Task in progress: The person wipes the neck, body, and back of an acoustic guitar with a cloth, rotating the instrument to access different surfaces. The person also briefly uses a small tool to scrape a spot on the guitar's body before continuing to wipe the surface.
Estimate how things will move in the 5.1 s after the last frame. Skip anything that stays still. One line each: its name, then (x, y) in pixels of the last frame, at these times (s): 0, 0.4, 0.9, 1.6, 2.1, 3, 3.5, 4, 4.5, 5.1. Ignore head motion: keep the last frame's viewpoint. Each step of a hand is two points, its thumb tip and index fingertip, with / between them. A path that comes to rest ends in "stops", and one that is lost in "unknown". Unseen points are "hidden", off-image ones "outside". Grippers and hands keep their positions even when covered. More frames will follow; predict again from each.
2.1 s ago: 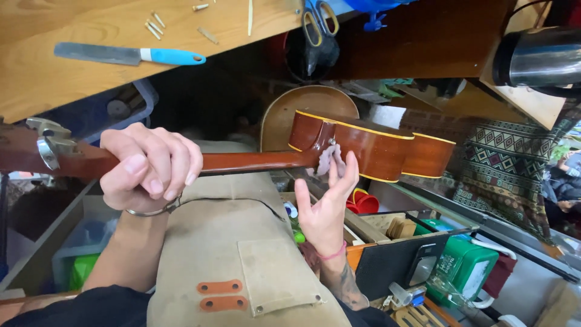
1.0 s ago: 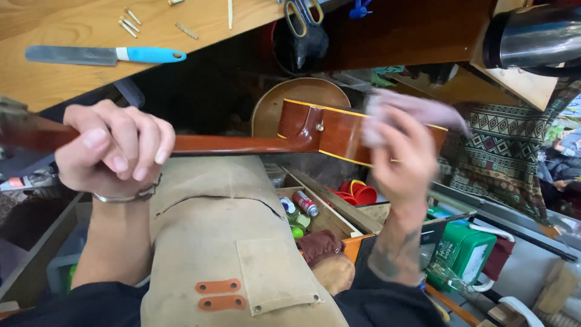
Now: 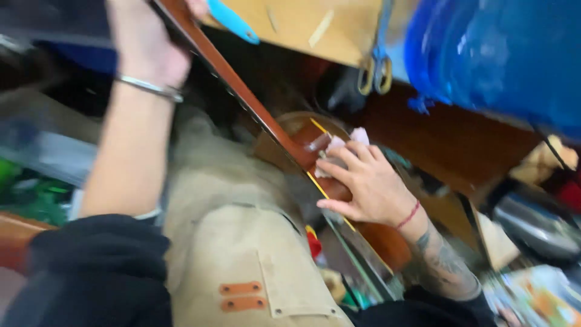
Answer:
brown acoustic guitar: (331, 182) (311, 184) (298, 179) (308, 170) (324, 175) stops
pink and grey cloth: (340, 148) (321, 144) (308, 141) (306, 140) (306, 141) (332, 152) (310, 162) (313, 159) stops
left hand: outside outside outside/(139, 14) (90, 22)/(145, 33) (311, 160)/(305, 130) (291, 155)/(291, 172) (288, 158)/(281, 176) (288, 161)/(279, 175) (284, 170)/(285, 178) (284, 171)/(282, 182)
right hand: (315, 208)/(319, 166) (300, 197)/(305, 166) (294, 190)/(295, 157) (300, 184)/(296, 152) (310, 143)/(302, 137) (341, 122)/(336, 118) (309, 134)/(316, 130) (315, 125)/(314, 124) (314, 129)/(315, 125) (316, 126)/(320, 123)

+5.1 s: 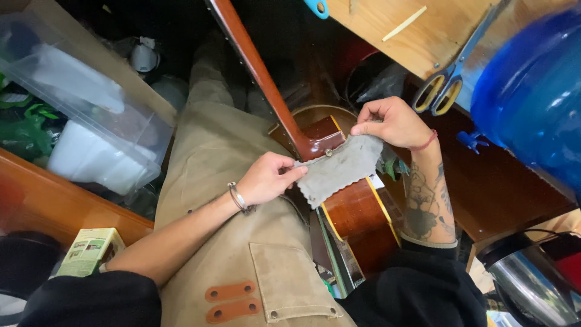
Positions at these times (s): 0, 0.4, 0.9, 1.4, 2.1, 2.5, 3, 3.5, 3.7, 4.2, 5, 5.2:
pink and grey cloth: (339, 168) (337, 170) (350, 160) (360, 165) (343, 115) (221, 43) outside (357, 150) (367, 168) (344, 165) (320, 147) (320, 146)
flat metal tool with light blue handle: (317, 6) (317, 6) (317, 6) (317, 6) (317, 6) outside (379, 5) (421, 133) (428, 138) (363, 149) (364, 149) (357, 153)
left hand: (302, 171)/(297, 183) (299, 172)/(290, 187) (317, 161)/(299, 174) (332, 174)/(319, 190) (333, 113)/(314, 63) (218, 80)/(224, 55) outside (326, 155)/(367, 157) (354, 173)/(369, 177) (315, 184)/(348, 175) (308, 158)/(292, 163) (318, 147)/(286, 120)
right hand: (351, 132)/(357, 129) (350, 136)/(357, 132) (358, 128)/(368, 125) (384, 140)/(379, 139) (386, 109)/(387, 100) outside (398, 43)/(395, 19) (455, 150)/(509, 146) (485, 146)/(492, 136) (369, 168)/(373, 155) (363, 166)/(368, 154) (352, 171)/(359, 158)

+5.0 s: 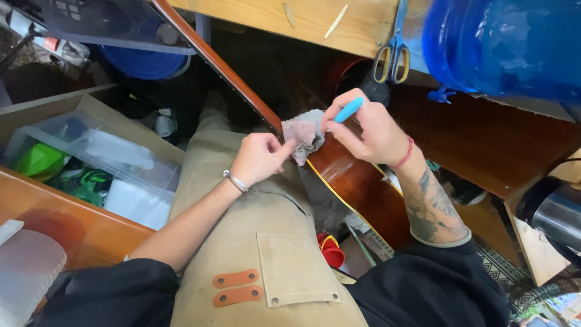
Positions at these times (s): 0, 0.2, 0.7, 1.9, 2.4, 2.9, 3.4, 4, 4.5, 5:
brown acoustic guitar: (336, 168) (335, 168) (337, 163) (333, 160) (333, 160) (328, 155) (326, 154) (323, 166) (323, 166) (342, 179)
pink and grey cloth: (304, 134) (304, 134) (307, 133) (308, 131) (258, 67) (243, 5) outside outside (325, 70) (434, 235)
flat metal tool with light blue handle: (336, 121) (332, 127) (347, 114) (354, 132) (426, 109) (419, 106) (300, 14) hidden hidden outside
left hand: (296, 144)/(285, 154) (301, 133)/(273, 123) (293, 127)/(280, 121) (297, 132)/(288, 160) (245, 75)/(258, 105) (240, 12)/(246, 39) outside/(190, 19) outside/(186, 9) (316, 77)/(312, 110) (328, 180)/(347, 147)
right hand: (327, 122)/(326, 112) (321, 130)/(322, 117) (335, 112)/(336, 106) (346, 131)/(354, 136) (444, 97)/(453, 100) (434, 94)/(440, 94) (312, 48)/(306, 38) outside (326, 98)/(327, 58) (425, 238)/(451, 242)

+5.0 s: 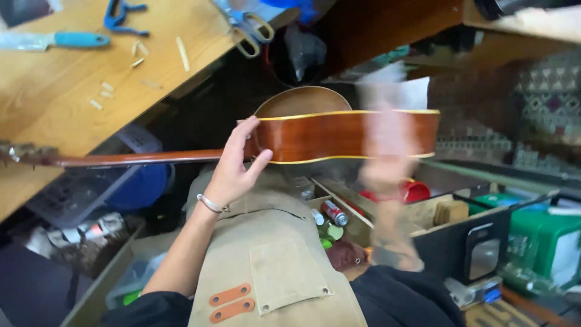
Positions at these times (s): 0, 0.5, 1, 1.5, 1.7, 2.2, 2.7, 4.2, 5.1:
brown acoustic guitar: (304, 138) (337, 127) (319, 134) (319, 130) (323, 130) (321, 126) (319, 133) (324, 147) (419, 134)
pink and grey cloth: (385, 114) (338, 132) (413, 137) (454, 110) (431, 125) (440, 138) (421, 136) (398, 119) (388, 134)
left hand: (269, 154)/(257, 120) (306, 129)/(297, 102) (306, 129)/(297, 115) (304, 128)/(296, 114) (308, 128)/(301, 114) (304, 127)/(298, 114) (305, 133)/(294, 118) (314, 131)/(297, 114) (444, 131)/(442, 96)
right hand: (383, 122)/(400, 106) (306, 157)/(307, 129) (369, 152)/(385, 128) (454, 131)/(451, 108) (447, 134)/(423, 113) (429, 151)/(432, 134) (451, 137)/(463, 128) (409, 123)/(392, 112) (385, 132)/(388, 125)

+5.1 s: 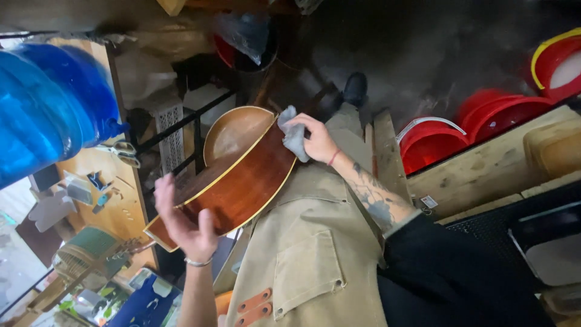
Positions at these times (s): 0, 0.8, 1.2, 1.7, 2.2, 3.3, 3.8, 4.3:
brown acoustic guitar: (229, 191) (244, 177) (245, 173) (247, 175) (245, 172) (231, 184) (246, 177) (246, 180)
pink and grey cloth: (292, 133) (289, 139) (273, 142) (289, 135) (291, 124) (254, 152) (275, 117) (291, 145)
left hand: (211, 206)/(172, 183) (216, 200)/(201, 174) (216, 199)/(203, 174) (214, 199)/(203, 174) (213, 202)/(201, 178) (221, 199)/(206, 173) stops
right hand: (287, 134)/(284, 125) (291, 144)/(285, 138) (280, 135)/(282, 140) (285, 140)/(284, 136) (288, 134)/(286, 129) (260, 177)/(234, 159) (280, 126)/(267, 112) (286, 155)/(289, 127)

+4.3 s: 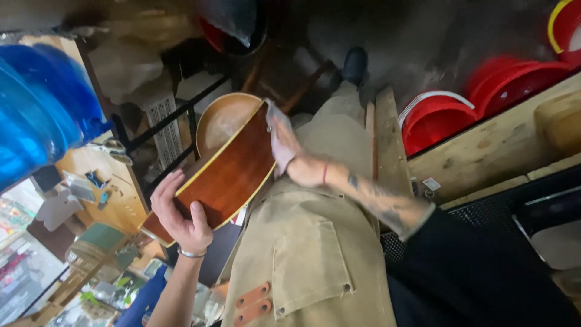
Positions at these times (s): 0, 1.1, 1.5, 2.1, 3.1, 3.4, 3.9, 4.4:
brown acoustic guitar: (225, 179) (221, 176) (216, 183) (165, 225) (162, 230) (178, 206) (176, 201) (154, 208)
pink and grey cloth: (279, 134) (283, 139) (269, 154) (220, 172) (186, 216) (216, 150) (161, 189) (152, 213)
left hand: (196, 204)/(183, 177) (189, 205)/(180, 180) (190, 206)/(178, 179) (123, 275)/(110, 256) (137, 213)/(127, 228) (148, 207)/(134, 234) (138, 215)/(129, 234) (128, 234)/(129, 234)
right hand: (274, 145)/(275, 115) (292, 160)/(274, 121) (261, 185)/(260, 144) (238, 197)/(199, 161) (211, 238)/(174, 208) (229, 170)/(216, 144) (168, 200)/(159, 193) (145, 218)/(142, 224)

